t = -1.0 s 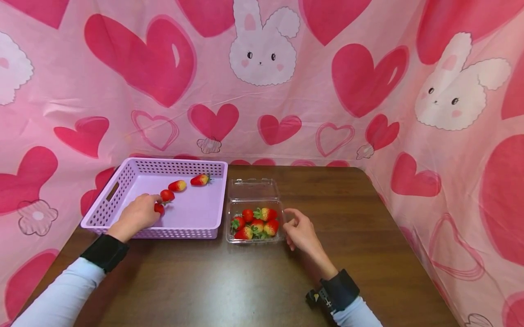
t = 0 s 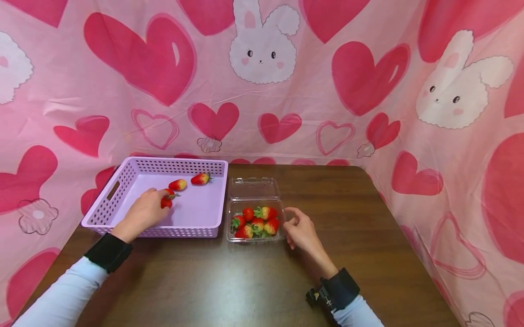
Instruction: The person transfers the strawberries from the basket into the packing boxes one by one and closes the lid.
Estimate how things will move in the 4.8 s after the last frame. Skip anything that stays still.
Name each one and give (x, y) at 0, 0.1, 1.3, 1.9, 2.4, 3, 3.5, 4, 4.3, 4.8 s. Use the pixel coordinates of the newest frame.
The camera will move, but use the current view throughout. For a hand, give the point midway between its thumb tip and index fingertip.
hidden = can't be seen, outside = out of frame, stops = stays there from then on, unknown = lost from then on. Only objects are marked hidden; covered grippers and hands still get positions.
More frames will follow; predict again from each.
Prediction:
small red fruit with thin stem: (165, 203) (166, 202) (181, 201) (190, 202) (198, 203) (207, 205) (213, 207) (218, 210) (220, 211) (227, 213)
left hand: (167, 204) (167, 204) (182, 202) (191, 203) (199, 205) (209, 207) (215, 210) (221, 211) (223, 213) (230, 215)

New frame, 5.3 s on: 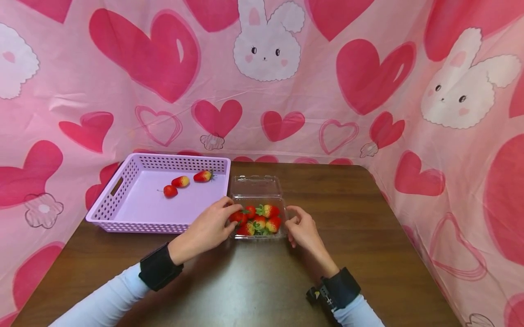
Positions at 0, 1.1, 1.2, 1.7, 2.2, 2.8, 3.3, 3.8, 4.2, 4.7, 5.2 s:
left hand: (239, 220) (244, 228) (244, 229) (243, 229) (243, 230) (239, 221) (231, 208) (217, 198) (208, 192) (198, 185) (190, 180)

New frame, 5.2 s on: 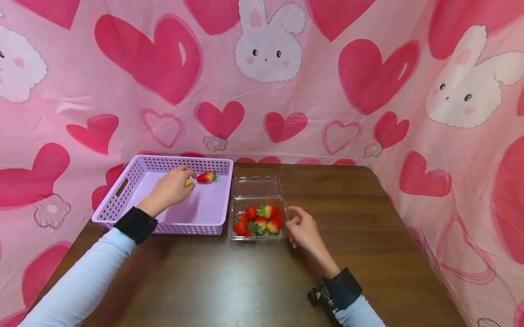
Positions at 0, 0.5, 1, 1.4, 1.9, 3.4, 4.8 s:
left hand: (192, 181) (189, 180) (186, 182) (179, 179) (175, 177) (173, 190) unknown

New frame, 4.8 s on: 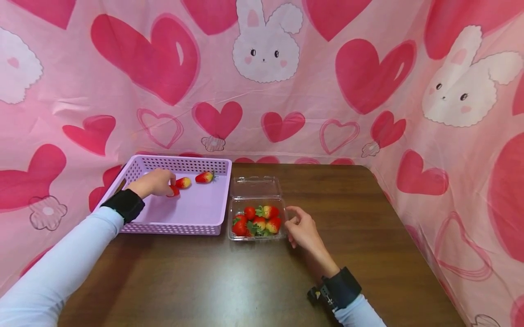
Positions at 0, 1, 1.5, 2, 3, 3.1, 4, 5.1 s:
small red fruit with thin stem: hidden (190, 186) (200, 187) (211, 187) (229, 188) (230, 190) (242, 203) (247, 212)

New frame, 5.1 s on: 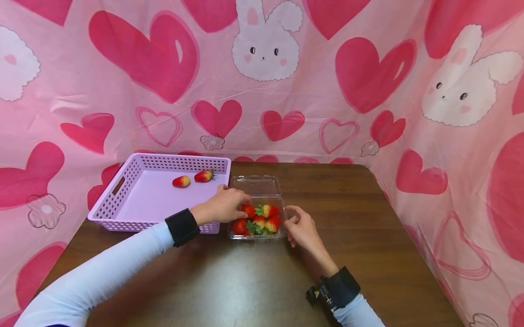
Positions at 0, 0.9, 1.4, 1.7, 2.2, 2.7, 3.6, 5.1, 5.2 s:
left hand: (249, 214) (251, 216) (251, 212) (251, 208) (243, 195) (231, 184) (211, 171) (185, 174) (185, 175)

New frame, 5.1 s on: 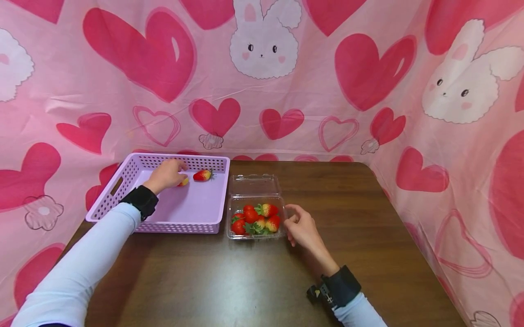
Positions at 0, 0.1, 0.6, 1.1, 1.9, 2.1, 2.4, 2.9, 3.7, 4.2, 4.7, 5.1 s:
red and yellow strawberry: (182, 182) (182, 182) (183, 180) (182, 180) (183, 180) (183, 180) (184, 179) (186, 178) (192, 175) (200, 174) (209, 175) (220, 177)
left hand: (184, 174) (183, 175) (182, 178) (183, 179) (184, 180) (185, 181) (186, 181) (187, 180) (193, 177) (201, 176) (211, 175) (223, 179)

